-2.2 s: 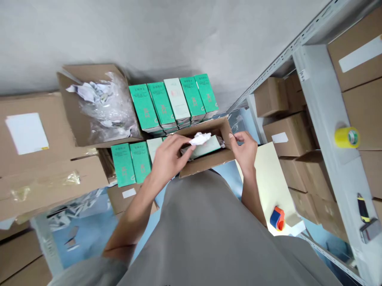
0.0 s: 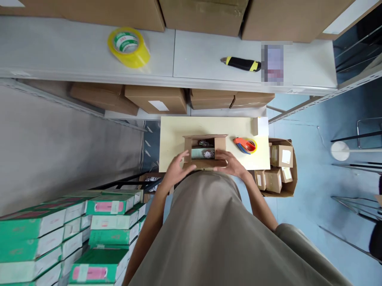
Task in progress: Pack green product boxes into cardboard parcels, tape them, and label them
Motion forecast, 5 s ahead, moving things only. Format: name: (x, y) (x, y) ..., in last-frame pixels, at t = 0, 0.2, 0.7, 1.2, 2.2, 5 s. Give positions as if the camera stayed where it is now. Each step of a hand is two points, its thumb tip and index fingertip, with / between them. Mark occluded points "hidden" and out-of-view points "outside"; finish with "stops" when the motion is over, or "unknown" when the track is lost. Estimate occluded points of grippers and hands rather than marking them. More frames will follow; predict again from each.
small brown cardboard parcel: (205, 153) (206, 148) (206, 148) (205, 146) (205, 146) (198, 147)
orange and blue tape dispenser: (245, 145) (245, 145) (245, 145) (245, 145) (245, 145) (201, 149)
left hand: (192, 164)/(187, 152) (193, 164)/(190, 153) (190, 151)/(191, 147) (189, 146)/(190, 146) (189, 145)/(188, 144) unknown
right hand: (215, 165)/(215, 156) (219, 162)/(217, 152) (221, 151)/(219, 144) (221, 148)/(218, 148) (217, 144)/(218, 140) (200, 155)/(210, 153)

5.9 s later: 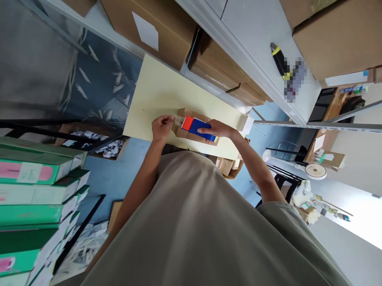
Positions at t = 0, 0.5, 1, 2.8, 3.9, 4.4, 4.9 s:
small brown cardboard parcel: (194, 126) (194, 126) (197, 127) (201, 128) (200, 129) (198, 117) (194, 116)
orange and blue tape dispenser: (199, 129) (199, 127) (209, 132) (230, 137) stops
right hand: (194, 132)/(204, 136) (194, 133)/(204, 136) (202, 135)/(210, 140) (226, 140)/(226, 139) (214, 130)/(216, 133) (206, 137)/(206, 135) (220, 144)/(224, 138)

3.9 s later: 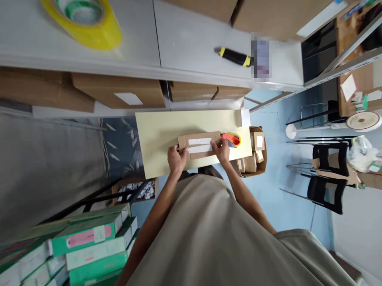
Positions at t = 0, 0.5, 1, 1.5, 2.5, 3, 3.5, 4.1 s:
small brown cardboard parcel: (199, 145) (194, 136) (189, 137) stops
orange and blue tape dispenser: (231, 140) (231, 140) (232, 139) (231, 140) (240, 158) (242, 161) (236, 163) (226, 148)
left hand: (186, 148)/(182, 146) (175, 151)/(175, 147) (192, 162)/(185, 158) (228, 156)/(224, 155) (232, 155)/(223, 150) (238, 154)/(231, 156) (225, 159)/(221, 160) (198, 156)/(198, 156)
right hand: (212, 139)/(217, 141) (209, 149)/(209, 146) (228, 147)/(229, 140) (226, 143)/(224, 145) (239, 166)/(234, 163) (242, 169)/(242, 165) (238, 168)/(243, 164) (226, 154)/(229, 148)

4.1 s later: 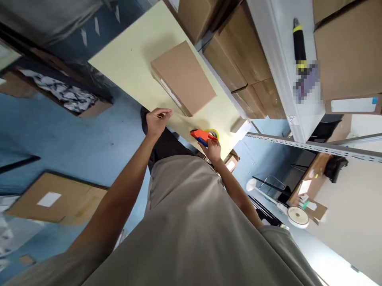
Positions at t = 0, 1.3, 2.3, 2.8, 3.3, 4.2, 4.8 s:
small brown cardboard parcel: (183, 79) (190, 77) (197, 89) (185, 85) (186, 84) (182, 80) (187, 73)
orange and blue tape dispenser: (204, 137) (201, 135) (223, 120) (198, 119) (202, 119) (210, 118) (193, 117)
left hand: (172, 112)/(171, 112) (194, 101)/(185, 97) (192, 108)/(182, 98) (167, 88)/(169, 66) (199, 95)/(185, 61) (183, 102)/(188, 69) (190, 100)/(189, 81)
right hand: (198, 143)/(205, 141) (190, 139)/(195, 138) (211, 118)/(214, 119) (185, 123)/(184, 122) unknown

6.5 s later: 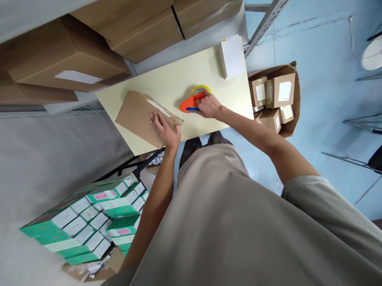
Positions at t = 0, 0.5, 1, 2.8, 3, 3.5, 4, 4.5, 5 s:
small brown cardboard parcel: (147, 119) (147, 119) (147, 119) (139, 119) (140, 122) (149, 121) (147, 120) (142, 122) (147, 113)
orange and blue tape dispenser: (195, 100) (188, 107) hidden (198, 91) stops
left hand: (177, 123)/(158, 111) (178, 123)/(159, 111) (180, 128)/(162, 114) (113, 99)/(121, 110) (121, 127)/(126, 130) (132, 124)/(138, 127) (142, 127)/(125, 120) (118, 126)/(129, 123) (138, 133)/(134, 123)
right hand: (196, 110)/(201, 103) (186, 116)/(191, 115) unknown

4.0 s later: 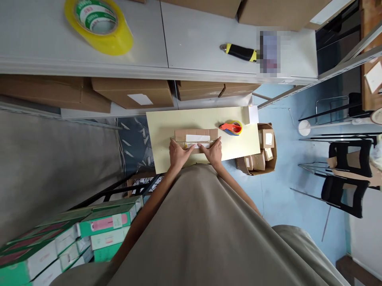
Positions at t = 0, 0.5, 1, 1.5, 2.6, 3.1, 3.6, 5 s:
small brown cardboard parcel: (196, 140) (196, 140) (197, 135) (197, 135) (195, 139) (198, 138) (199, 137) (211, 145)
orange and blue tape dispenser: (230, 128) (230, 128) (230, 128) (230, 128) (230, 128) (230, 128) (229, 127) (182, 41)
left hand: (193, 145)/(175, 137) (182, 140)/(180, 140) (185, 149)/(178, 141) (182, 145)/(178, 139) (178, 137)/(179, 139) (187, 145)/(182, 140) (202, 133)/(194, 126) (210, 113)/(209, 106)
right hand: (200, 143)/(219, 136) (216, 140)/(213, 142) (213, 147)/(210, 142) (214, 142)/(212, 140) (216, 131)/(213, 140) unknown

